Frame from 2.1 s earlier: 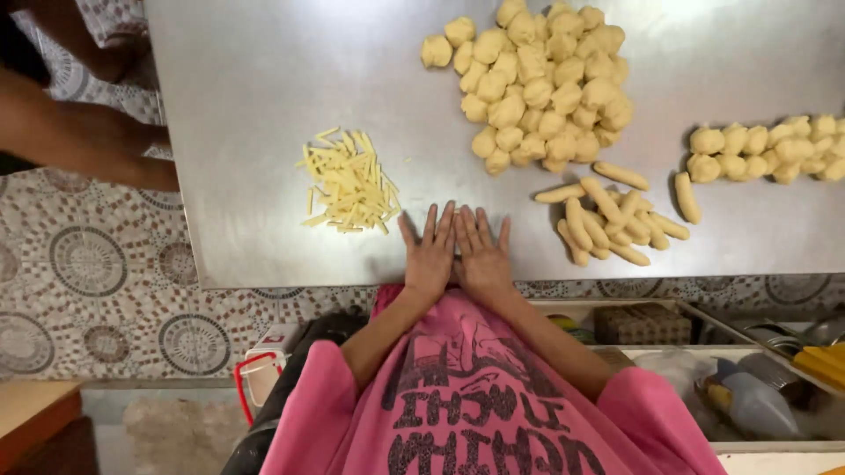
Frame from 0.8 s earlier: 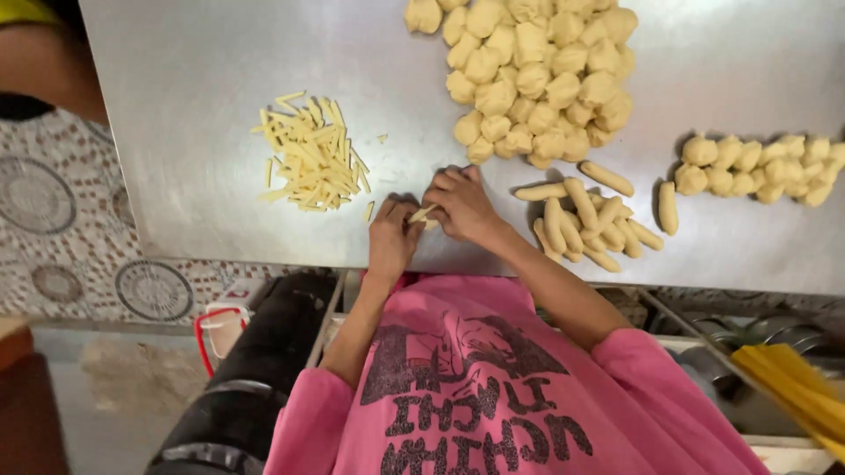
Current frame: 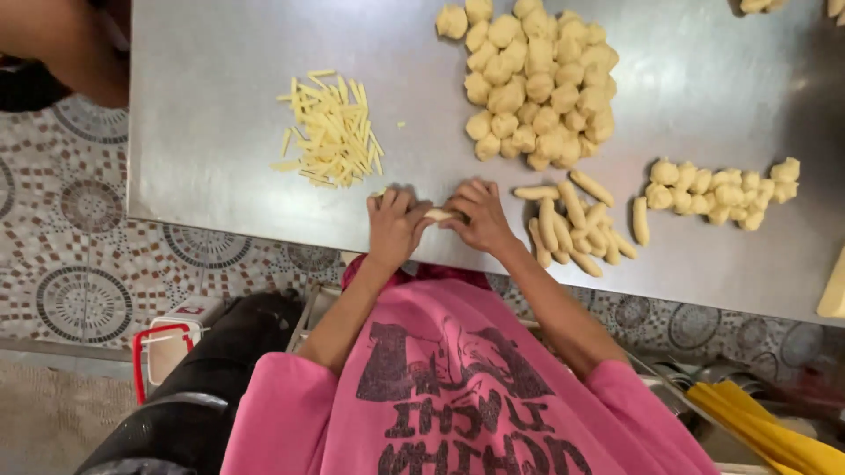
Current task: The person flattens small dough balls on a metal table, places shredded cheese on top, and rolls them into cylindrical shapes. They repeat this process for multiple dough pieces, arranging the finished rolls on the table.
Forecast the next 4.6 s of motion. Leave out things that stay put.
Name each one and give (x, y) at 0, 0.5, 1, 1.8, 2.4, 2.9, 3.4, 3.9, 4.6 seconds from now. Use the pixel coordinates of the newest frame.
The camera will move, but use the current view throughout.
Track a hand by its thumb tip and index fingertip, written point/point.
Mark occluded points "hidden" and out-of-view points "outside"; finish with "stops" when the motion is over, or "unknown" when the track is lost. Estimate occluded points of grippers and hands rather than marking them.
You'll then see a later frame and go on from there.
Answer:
dough piece: (441, 214) (425, 221) (481, 218) (568, 214) hidden hidden hidden hidden hidden
dough piece: (478, 125) (478, 125) (478, 125) (489, 141) (442, 192) (441, 208) (448, 198) (449, 207) (434, 218)
left hand: (437, 216)/(431, 205) (415, 225)/(402, 192) (371, 245)/(372, 229) (499, 146)/(492, 131) (428, 213)/(443, 189) (366, 199)/(359, 192) (447, 207)/(453, 185) (441, 209)/(447, 187) (383, 249)/(378, 224)
right hand: (435, 226)/(444, 210) (428, 240)/(438, 206) (382, 141)/(410, 86) (564, 227)/(578, 207) (432, 232)/(446, 191) (411, 245)/(435, 221) (448, 206)/(449, 196) (443, 215)/(453, 203) (398, 245)/(422, 201)

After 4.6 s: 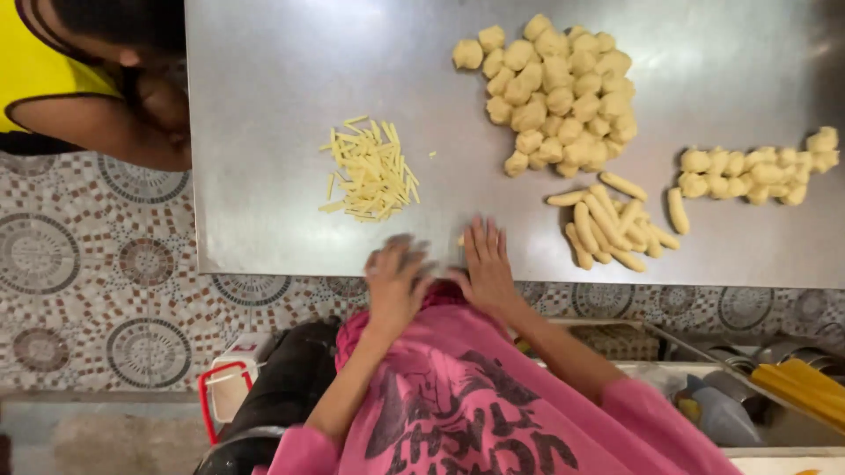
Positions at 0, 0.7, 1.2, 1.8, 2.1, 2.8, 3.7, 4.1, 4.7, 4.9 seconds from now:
dough piece: (475, 241) hidden hidden (643, 218) hidden hidden hidden hidden hidden hidden
dough piece: (516, 162) (516, 162) (515, 151) (476, 220) (462, 218) (469, 222) (467, 229) (476, 249) (469, 172) (481, 217)
left hand: (435, 279)/(427, 256) (366, 298)/(367, 285) (532, 160)/(526, 131) (488, 250)/(496, 218) (480, 255)/(490, 220) (460, 239)/(463, 220) (461, 239)/(458, 230) (460, 240)/(457, 227) (371, 222)/(375, 194) (417, 196)/(423, 180)
right hand: (446, 272)/(464, 228) (419, 182)/(449, 123) (465, 255)/(464, 239) (631, 221)/(650, 211) (477, 205)/(480, 191) (485, 224)/(484, 221) (478, 241)/(481, 231) (477, 262)/(478, 248) (425, 149)/(451, 96) (445, 250)/(465, 201)

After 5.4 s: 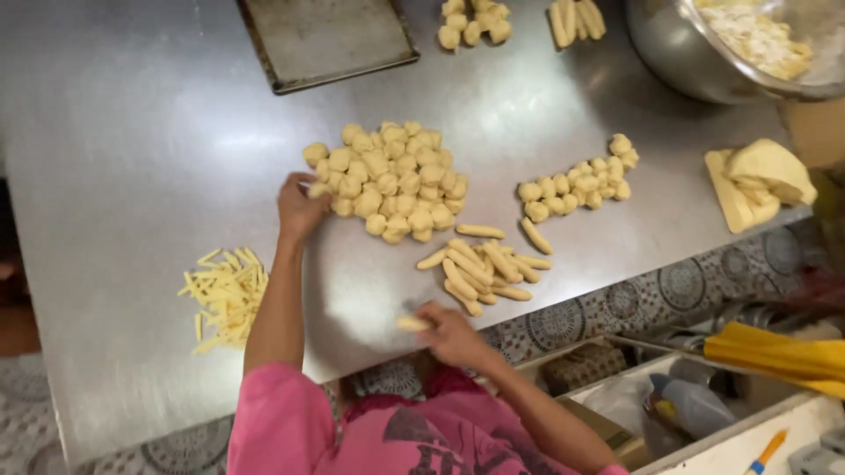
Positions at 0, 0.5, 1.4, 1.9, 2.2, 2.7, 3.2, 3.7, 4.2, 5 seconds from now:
dough piece: (317, 189) (356, 308) (353, 308) (349, 309) (357, 305) (360, 321) (346, 336) (330, 274) (371, 345) (459, 269)
dough piece: hidden hidden hidden hidden hidden hidden hidden hidden (343, 171) (342, 315)
cheese strip: hidden hidden (337, 296) (352, 310) hidden hidden hidden hidden hidden hidden
left hand: (328, 200)/(315, 181) (372, 325)/(361, 298) (359, 317)/(351, 311) (325, 291)/(324, 288) (350, 312)/(341, 301) (357, 333)/(350, 320) (337, 364)/(322, 333) (263, 397)/(264, 379) (359, 189)/(348, 177) (332, 330)/(331, 300)
right hand: (416, 332)/(415, 313) (401, 327)/(395, 296) (389, 313)/(386, 296) (361, 310)/(350, 297) (357, 307)/(353, 297) (357, 334)/(360, 320) (346, 368)/(340, 329) (277, 288)/(290, 237) (377, 352)/(373, 334) (357, 339)/(345, 300)

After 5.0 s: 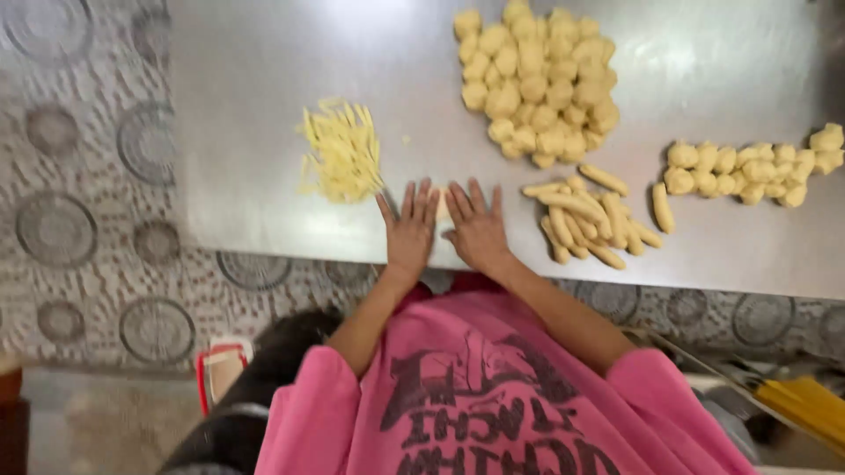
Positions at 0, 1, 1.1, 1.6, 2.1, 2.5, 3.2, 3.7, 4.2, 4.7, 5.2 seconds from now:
dough piece: (441, 207) (429, 209) (430, 210) (434, 209) (442, 232) (446, 243) (456, 265) (584, 219) (600, 235) stops
dough piece: hidden hidden hidden hidden hidden hidden (510, 110) (430, 215) stops
left hand: (429, 217)/(439, 189) (425, 205)/(422, 189) (424, 210)/(424, 195) (428, 213)/(425, 191) (421, 234)/(419, 219) (312, 276)/(315, 254) (529, 128)/(521, 109) (464, 249)/(448, 215) (448, 259)/(433, 243) (419, 251)/(425, 238) (408, 192)/(397, 185)
right hand: (445, 235)/(448, 195) (437, 208)/(435, 187) (436, 209)/(437, 200) (431, 213)/(433, 194) (437, 236)/(435, 207) (394, 133)/(425, 84) (463, 277)/(463, 256) (556, 223)/(573, 192) (375, 200)/(370, 188) (417, 195)/(416, 190) (446, 202)/(443, 197)

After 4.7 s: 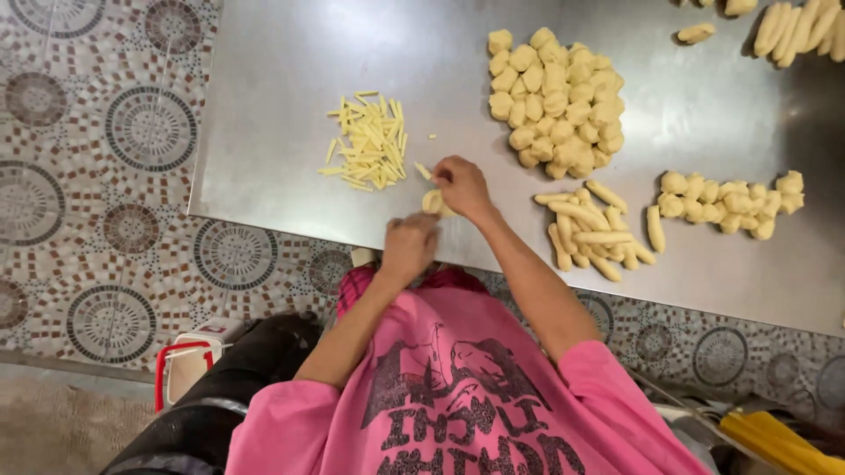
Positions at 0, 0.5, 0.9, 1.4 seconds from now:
cheese strip: (424, 172) (432, 181) (440, 189) hidden
left hand: (435, 233)/(441, 221) (426, 178)/(416, 169) (422, 192)/(419, 183) (408, 179)/(410, 163)
right hand: (435, 181)/(435, 176) (463, 189)/(461, 184) (445, 194)/(449, 182) (434, 201)/(437, 198)

